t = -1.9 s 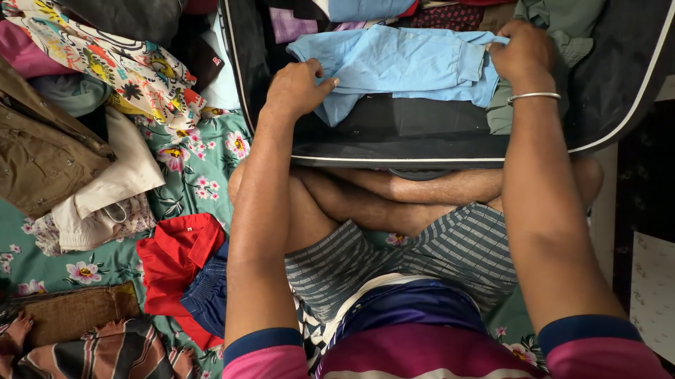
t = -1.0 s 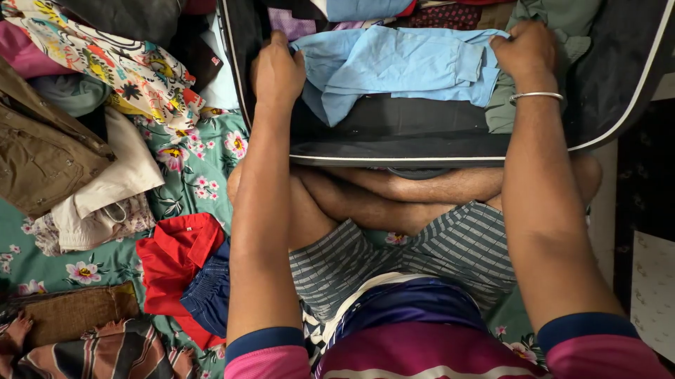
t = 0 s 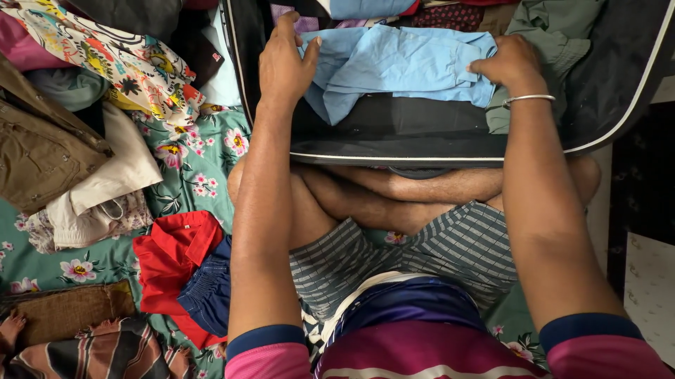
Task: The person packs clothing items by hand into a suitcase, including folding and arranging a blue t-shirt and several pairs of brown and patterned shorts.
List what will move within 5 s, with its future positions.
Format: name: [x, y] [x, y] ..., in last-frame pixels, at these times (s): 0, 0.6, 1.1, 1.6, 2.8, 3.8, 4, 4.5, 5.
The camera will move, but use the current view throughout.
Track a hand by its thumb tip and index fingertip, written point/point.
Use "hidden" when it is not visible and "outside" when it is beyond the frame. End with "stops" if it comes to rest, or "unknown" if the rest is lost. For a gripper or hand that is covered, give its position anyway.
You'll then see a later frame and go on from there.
light blue Mickey Mouse t-shirt: [397, 64] [404, 64] [391, 66] [378, 66] stops
left hand: [318, 41]/[294, 13] [321, 42]/[297, 15] [321, 44]/[298, 17] [321, 45]/[298, 17] [322, 50]/[302, 25] [338, 98]/[330, 93] [330, 71]/[325, 70] [329, 90]/[313, 75] [318, 70]/[304, 66]
right hand: [472, 70]/[489, 54] [491, 52]/[506, 39] [467, 53]/[483, 43] [429, 56]/[436, 53] [407, 92]/[411, 71] [436, 65]/[461, 70] [431, 68]/[457, 70] [429, 68]/[456, 69] [433, 62]/[451, 53]

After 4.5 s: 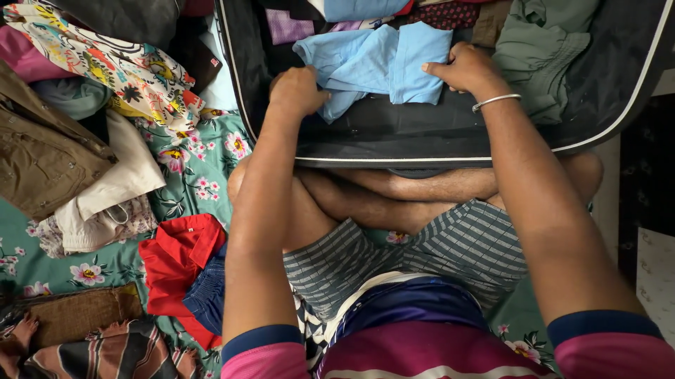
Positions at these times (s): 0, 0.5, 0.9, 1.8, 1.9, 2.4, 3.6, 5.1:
light blue Mickey Mouse t-shirt: [373, 63] [373, 65] [409, 63] [382, 69] [381, 70] [394, 70] [366, 78] [391, 76]
left hand: [326, 95]/[310, 80] [314, 76]/[301, 72] [315, 73]/[300, 73] [330, 73]/[316, 69] [338, 72]/[325, 70] [400, 61]/[378, 54] [347, 77]/[333, 71] [373, 67]/[368, 50]
right hand: [424, 69]/[452, 69] [428, 63]/[447, 54] [468, 47]/[487, 33] [405, 48]/[418, 40] [415, 48]/[434, 41] [414, 56]/[431, 48] [386, 81]/[408, 62] [429, 44]/[441, 34]

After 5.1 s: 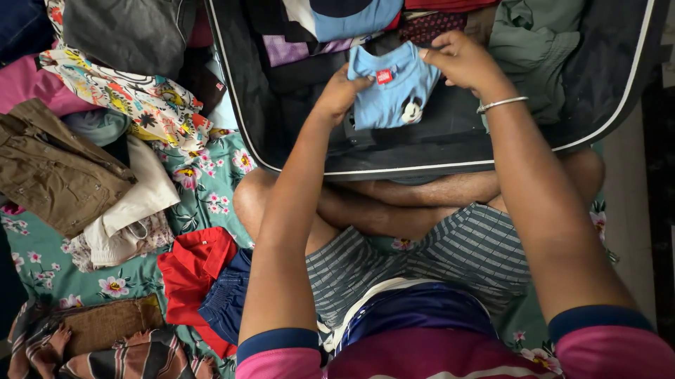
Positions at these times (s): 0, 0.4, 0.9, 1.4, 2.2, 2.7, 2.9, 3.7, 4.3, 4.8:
light blue Mickey Mouse t-shirt: [390, 88] [385, 95] [381, 96] [382, 96] [382, 99] [380, 100] [378, 99] [380, 97] stops
left hand: [372, 81]/[368, 65] [352, 67]/[334, 65] [354, 74]/[344, 73] [348, 68]/[344, 70] [354, 76]/[353, 70] [347, 75]/[343, 68] [345, 74]/[339, 69] [351, 81]/[333, 76] [360, 82]/[345, 80] [375, 85]/[353, 73]
right hand: [425, 56]/[438, 45] [426, 71]/[442, 61] [406, 78]/[417, 72] [420, 75]/[413, 71] [408, 82]/[405, 75] [409, 77]/[413, 61] [409, 67]/[422, 60] [409, 70]/[423, 71] [397, 87]/[419, 85] [400, 87]/[421, 85]

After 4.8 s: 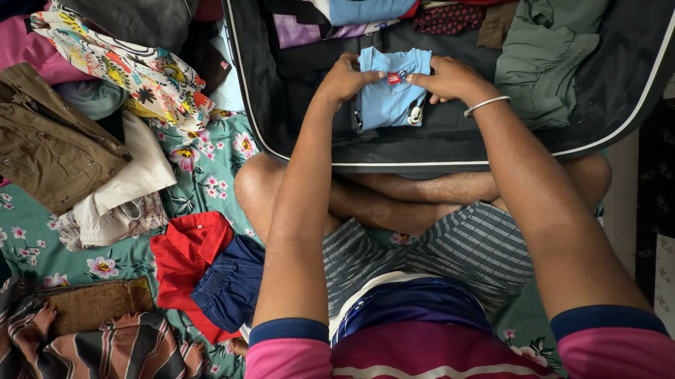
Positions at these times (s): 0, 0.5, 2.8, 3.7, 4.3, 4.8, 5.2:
light blue Mickey Mouse t-shirt: [391, 91] [391, 90] outside [276, 13] stops
white colorful patterned shorts: [129, 69] [129, 69] [129, 69] [129, 69] [148, 71] [125, 71] [78, 87]
left hand: [383, 76]/[360, 62] [383, 67]/[378, 59] outside [320, 16]/outside [187, 87]/[172, 94] [91, 84]/[104, 78] outside
right hand: [408, 79]/[428, 78] [410, 68]/[427, 73] [404, 62]/[420, 67] [408, 63]/[423, 62] [410, 70]/[429, 66] [413, 69]/[427, 64] [401, 60]/[408, 48]

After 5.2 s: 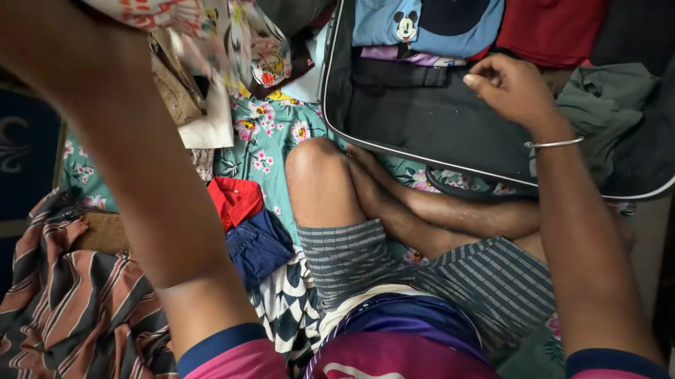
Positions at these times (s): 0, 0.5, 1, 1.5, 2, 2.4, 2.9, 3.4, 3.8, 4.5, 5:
white colorful patterned shorts: [216, 32] [400, 140] [439, 33] [465, 94] [469, 118] [466, 115] [459, 115] [468, 140] [470, 146] [474, 126] [477, 128]
left hand: outside outside outside outside [396, 114]/[385, 108] [419, 107]/[410, 99] [423, 109]/[422, 76] [420, 141]/[420, 137] [424, 120]/[432, 106] [429, 109]/[428, 98] [437, 124]/[445, 104]
right hand: [467, 82]/[474, 76] [373, 196]/[370, 174] outside/[660, 10] [610, 71]/[601, 75] [543, 143]/[553, 141] [481, 97]/[489, 74] [465, 112]/[458, 105] [460, 120]/[464, 112] [443, 140]/[442, 130] [465, 99]/[466, 96] [466, 101]/[466, 97]

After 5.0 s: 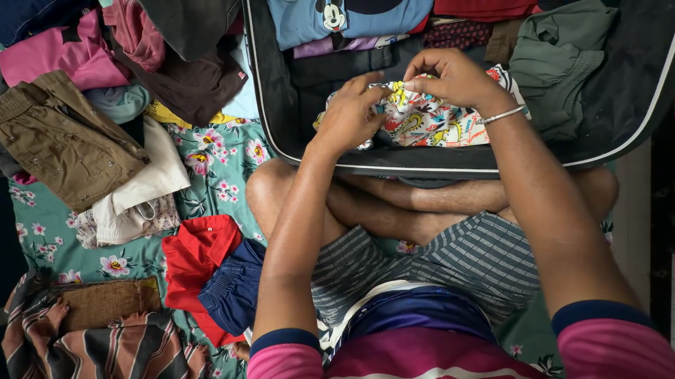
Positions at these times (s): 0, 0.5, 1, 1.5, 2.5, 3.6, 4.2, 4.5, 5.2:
white colorful patterned shorts: [424, 116] [419, 106] [422, 120] [417, 114] [416, 108] [414, 114] [414, 112] [394, 89] [349, 52]
left hand: [384, 119]/[387, 96] [369, 104]/[357, 99] [378, 105]/[372, 93] [371, 100]/[360, 88] [365, 103]/[356, 95] [370, 96]/[366, 82] [378, 90]/[371, 81] [335, 70]/[335, 69] outside
right hand: [408, 87]/[407, 82] [422, 63]/[423, 56] [398, 104]/[393, 87] [414, 104]/[417, 84] [419, 79]/[430, 68] [393, 101]/[393, 66] [396, 92]/[398, 79] [406, 83]/[412, 68] [435, 55]/[435, 45]

